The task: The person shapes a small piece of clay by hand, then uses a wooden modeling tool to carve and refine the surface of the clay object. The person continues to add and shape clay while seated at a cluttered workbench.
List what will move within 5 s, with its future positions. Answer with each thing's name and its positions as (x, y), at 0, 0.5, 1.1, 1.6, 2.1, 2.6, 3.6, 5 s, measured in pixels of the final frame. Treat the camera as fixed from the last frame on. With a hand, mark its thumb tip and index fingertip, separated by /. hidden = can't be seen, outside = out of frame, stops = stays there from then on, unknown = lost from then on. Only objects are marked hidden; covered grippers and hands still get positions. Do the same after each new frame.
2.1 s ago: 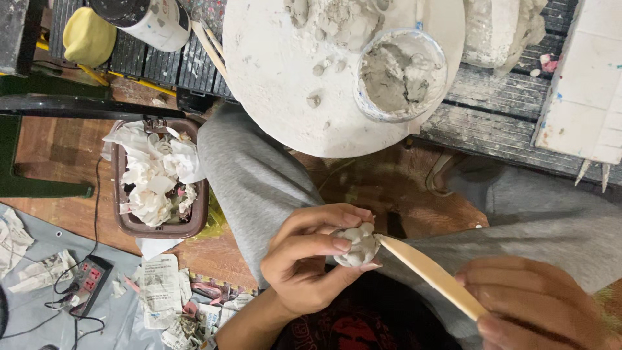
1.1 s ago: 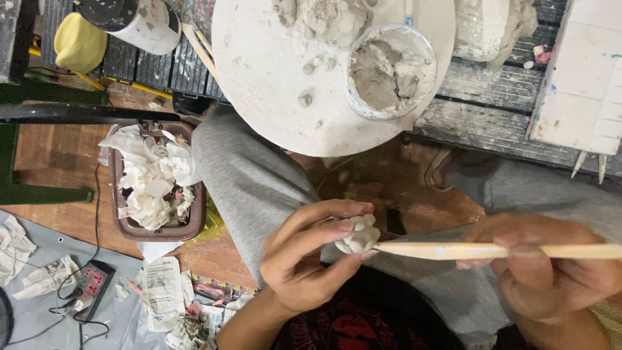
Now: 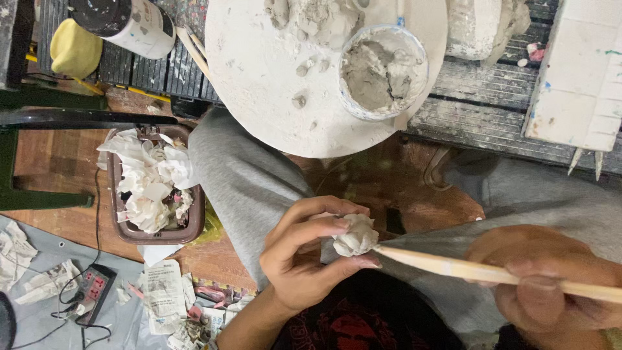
small gray clay figure: (356, 235) (357, 235) (356, 237) (355, 235) (354, 237) (354, 239) (354, 205) (362, 211)
wooden modeling knife: (496, 275) (497, 275) (496, 281) (496, 274) (490, 300) (479, 305) (479, 224) (501, 228)
left hand: (372, 267)/(347, 221) (371, 266)/(349, 221) (370, 269)/(348, 220) (370, 260)/(348, 225) (372, 268)/(343, 221) (371, 273)/(340, 222) (371, 233)/(341, 190) (383, 245)/(360, 200)
right hand: (502, 271)/(501, 253) (535, 280)/(514, 263) (530, 289)/(508, 267) (526, 278)/(519, 253) (507, 317)/(507, 293) (478, 315)/(503, 295) (519, 228)/(495, 217) (540, 222)/(514, 218)

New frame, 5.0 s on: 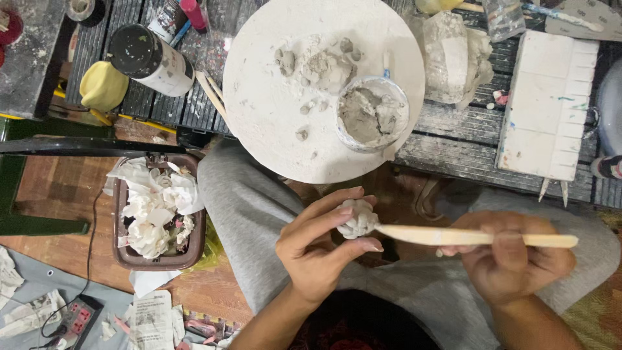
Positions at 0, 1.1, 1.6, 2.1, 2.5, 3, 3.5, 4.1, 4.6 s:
small gray clay figure: (358, 219) (360, 222) (364, 232) (372, 237) (377, 248) (381, 261) (377, 254) (376, 248) (376, 246)
wooden modeling knife: (476, 237) (481, 248) (466, 228) (459, 222) (466, 230) (481, 256) (514, 261) (497, 282) (496, 298)
left hand: (376, 249)/(356, 208) (380, 251)/(364, 219) (380, 261)/(368, 230) (383, 270)/(375, 231) (385, 281)/(383, 246) (383, 301)/(387, 251) (383, 291)/(380, 244) (385, 285)/(378, 238) (387, 282)/(377, 239)
right hand: (507, 231)/(487, 229) (509, 242)/(488, 240) (496, 211)/(475, 220) (488, 200)/(470, 211) (490, 210)/(473, 215) (498, 242)/(489, 238) (549, 251)/(540, 245) (520, 279)/(515, 267) (525, 308)/(513, 290)

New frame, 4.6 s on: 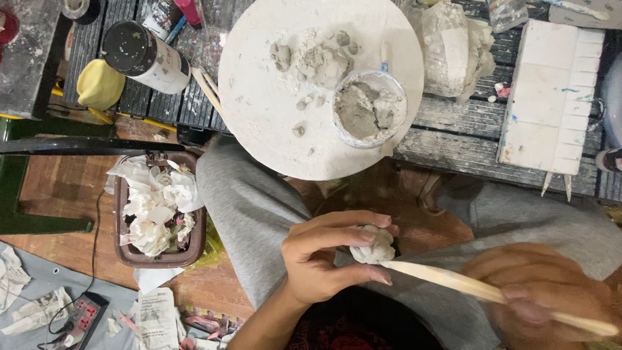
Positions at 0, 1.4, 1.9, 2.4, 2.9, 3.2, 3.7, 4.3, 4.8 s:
small gray clay figure: (372, 245) (370, 247) (353, 230) (357, 234) (358, 237) (351, 233) (347, 207) (354, 212) (358, 218)
wooden modeling knife: (496, 295) (499, 261) (499, 234) (496, 277) (471, 289) (468, 285) (464, 241) (448, 235) (474, 232)
left hand: (384, 281)/(373, 238) (378, 273)/(363, 252) (348, 244)/(347, 211) (356, 256)/(352, 225) (373, 272)/(344, 228) (367, 266)/(339, 227) (326, 209)/(337, 178) (336, 214)/(344, 184) (341, 223)/(346, 194)
right hand: (526, 305)/(513, 287) (526, 249)/(513, 246) (531, 250)/(523, 232) (507, 293)/(494, 269) (483, 293)/(472, 275) (488, 287)/(475, 270) (471, 245)/(467, 230) (457, 240)/(455, 229) (487, 237)/(481, 228)

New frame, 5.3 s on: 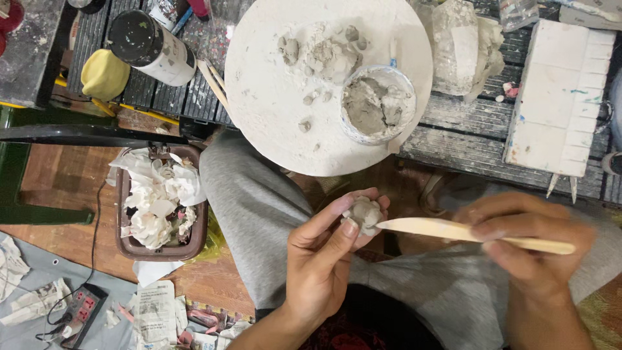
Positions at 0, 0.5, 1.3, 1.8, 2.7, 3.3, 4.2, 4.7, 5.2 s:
small gray clay figure: (363, 215) (366, 218) (372, 229) (381, 232) stops
wooden modeling knife: (474, 233) (480, 246) (501, 248) (507, 259) (506, 260) (506, 262) (501, 260) (512, 252) (518, 224)
left hand: (349, 223)/(354, 195) (356, 225)/(362, 196) (360, 229)/(368, 203) (356, 224)/(383, 205) (371, 235)/(382, 210) (371, 240)/(381, 217) (370, 229)/(385, 212) (364, 219)/(385, 210) (373, 214)/(398, 206)
right hand: (491, 242)/(485, 229) (496, 249)/(476, 228) (527, 247)/(500, 234) (529, 263)/(502, 246) (508, 261)/(502, 243) (525, 259)/(498, 243) (512, 260)/(499, 244) (531, 248)/(511, 233) (543, 224)/(525, 214)

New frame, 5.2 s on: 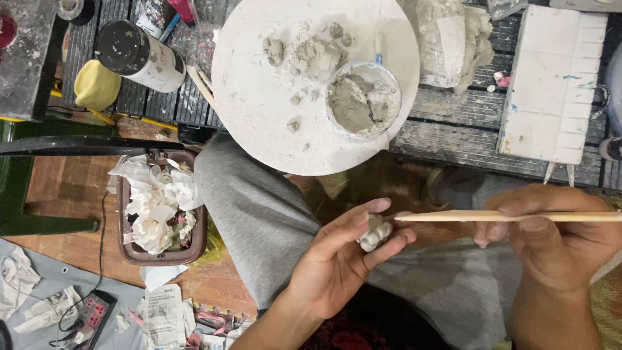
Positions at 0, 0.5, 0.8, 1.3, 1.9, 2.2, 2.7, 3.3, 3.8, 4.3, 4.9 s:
small gray clay figure: (374, 232) (365, 238) (357, 240) (366, 257) (344, 239) (350, 251) (351, 251) (352, 253) (348, 257) (349, 256) (342, 267)
wooden modeling knife: (507, 216) (443, 132) (422, 115) (418, 112) (504, 192) (479, 249) (471, 256) (475, 279) (459, 289) (461, 287) (476, 288)
left hand: (362, 213)/(388, 204) (374, 247)/(381, 224) (368, 263)/(367, 221) (376, 281)/(381, 248) (359, 252)/(347, 215) (362, 256)/(347, 224) (364, 255)/(348, 226) (361, 257)/(349, 228) (359, 258)/(345, 232) (361, 263)/(345, 225) (359, 270)/(339, 239)
right hand: (532, 215)/(514, 205) (432, 137)/(437, 118) (409, 120)/(412, 99) (412, 118)/(415, 101) (549, 179)/(534, 175) (485, 245)/(478, 231) (475, 252)/(464, 239) (480, 271)/(475, 263) (467, 297)/(469, 286) (479, 298)/(476, 283) (491, 296)/(489, 281)

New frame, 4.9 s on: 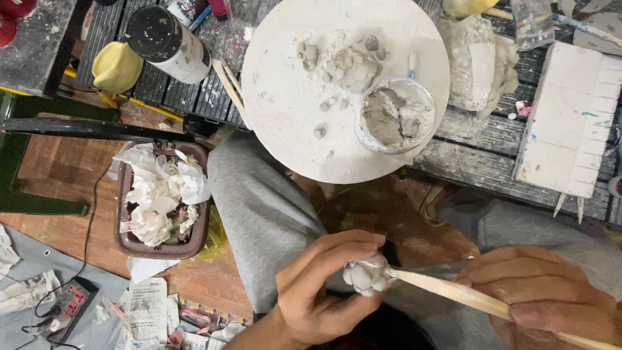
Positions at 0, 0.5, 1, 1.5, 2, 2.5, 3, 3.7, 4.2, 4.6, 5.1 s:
small gray clay figure: (367, 274) (366, 273) (367, 271) (363, 275) (362, 279) (359, 276) (371, 277) (377, 282) (381, 282) (378, 270) (374, 277)
wooden modeling knife: (496, 308) (485, 310) (486, 311) (487, 308) (473, 311) (492, 282) (503, 288) (501, 278) (514, 277) (458, 315) (458, 317)
left hand: (383, 279)/(368, 246) (383, 279)/(367, 244) (380, 272)/(368, 243) (384, 273)/(365, 250) (388, 280)/(359, 258) (383, 280)/(356, 245) (393, 283)/(375, 259) (394, 283)/(381, 255) (396, 286)/(380, 250) (392, 270)/(366, 240) (390, 279)/(364, 249)
right hand: (510, 317)/(510, 303) (491, 318)/(491, 303) (503, 321)/(498, 303) (493, 318)/(502, 302) (477, 316)/(476, 297) (517, 287)/(500, 273) (528, 303)/(505, 270) (531, 259)/(506, 260) (562, 254)/(533, 261) (494, 333)/(485, 325) (479, 343)/(484, 315)

